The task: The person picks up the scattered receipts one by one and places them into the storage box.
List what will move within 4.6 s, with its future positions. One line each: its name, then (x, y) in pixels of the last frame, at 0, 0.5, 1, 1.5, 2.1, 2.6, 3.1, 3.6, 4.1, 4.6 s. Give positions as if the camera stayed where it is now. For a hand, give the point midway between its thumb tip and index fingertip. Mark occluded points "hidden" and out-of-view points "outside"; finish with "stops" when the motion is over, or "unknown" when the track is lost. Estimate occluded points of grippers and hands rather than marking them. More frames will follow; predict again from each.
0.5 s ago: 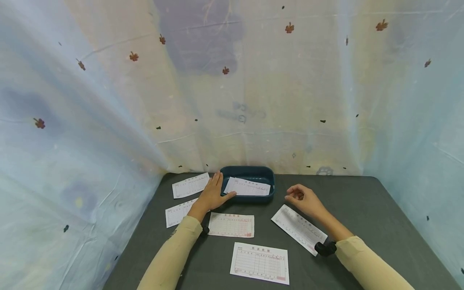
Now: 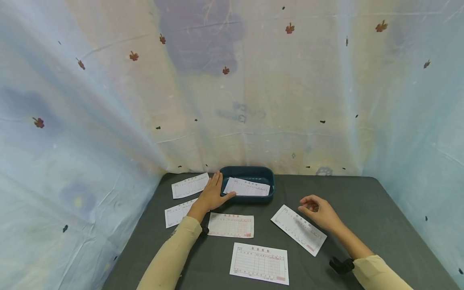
white receipt with red stamp: (299, 230) (299, 230) (299, 230) (298, 230) (298, 229) (298, 230) (299, 230) (297, 223) (298, 210) (299, 201)
right hand: (298, 207) (303, 220) (307, 228) (309, 233) (309, 234) (309, 231) (310, 230) (308, 222) (310, 209) (312, 198)

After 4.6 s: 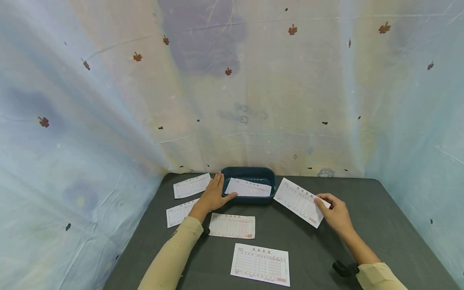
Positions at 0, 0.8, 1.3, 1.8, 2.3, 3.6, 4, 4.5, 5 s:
white receipt with red stamp: (301, 202) (296, 195) (287, 192) (280, 189) (274, 186) (259, 179) (256, 178) (253, 180) (252, 181)
right hand: (313, 199) (307, 192) (299, 189) (291, 185) (284, 181) (268, 174) (265, 173) (262, 174) (259, 176)

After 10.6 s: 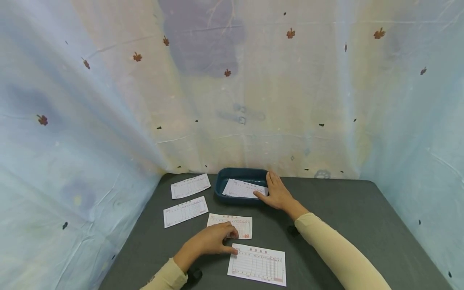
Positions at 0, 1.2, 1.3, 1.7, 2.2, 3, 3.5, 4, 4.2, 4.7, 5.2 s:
white receipt with table grid: (257, 264) (256, 265) (256, 264) (256, 263) (256, 262) (244, 240) (235, 226) (227, 215) (226, 211) (223, 199) (224, 189)
left hand: (235, 248) (234, 255) (234, 256) (236, 253) (235, 245) (224, 224) (214, 214) (205, 206) (203, 203) (201, 193) (202, 184)

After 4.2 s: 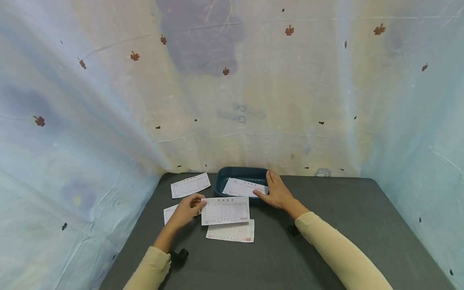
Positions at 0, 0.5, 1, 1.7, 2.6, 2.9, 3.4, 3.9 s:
white receipt with table grid: (225, 210) (222, 199) (223, 188) (228, 181) (239, 177) (241, 180) (240, 186) (242, 188)
left hand: (203, 202) (201, 192) (201, 184) (207, 176) (217, 171) (220, 173) (220, 179) (216, 181)

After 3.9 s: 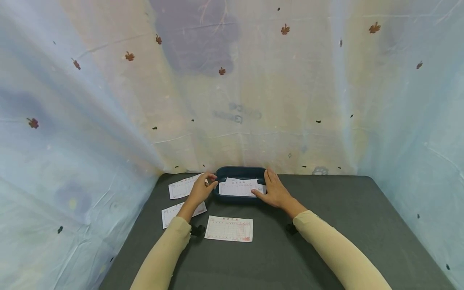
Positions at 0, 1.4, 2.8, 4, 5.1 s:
cream receipt with red print: (229, 229) (229, 229) (229, 227) (223, 220) (216, 203)
left hand: (213, 181) (211, 210) (210, 225) (201, 213) (193, 201)

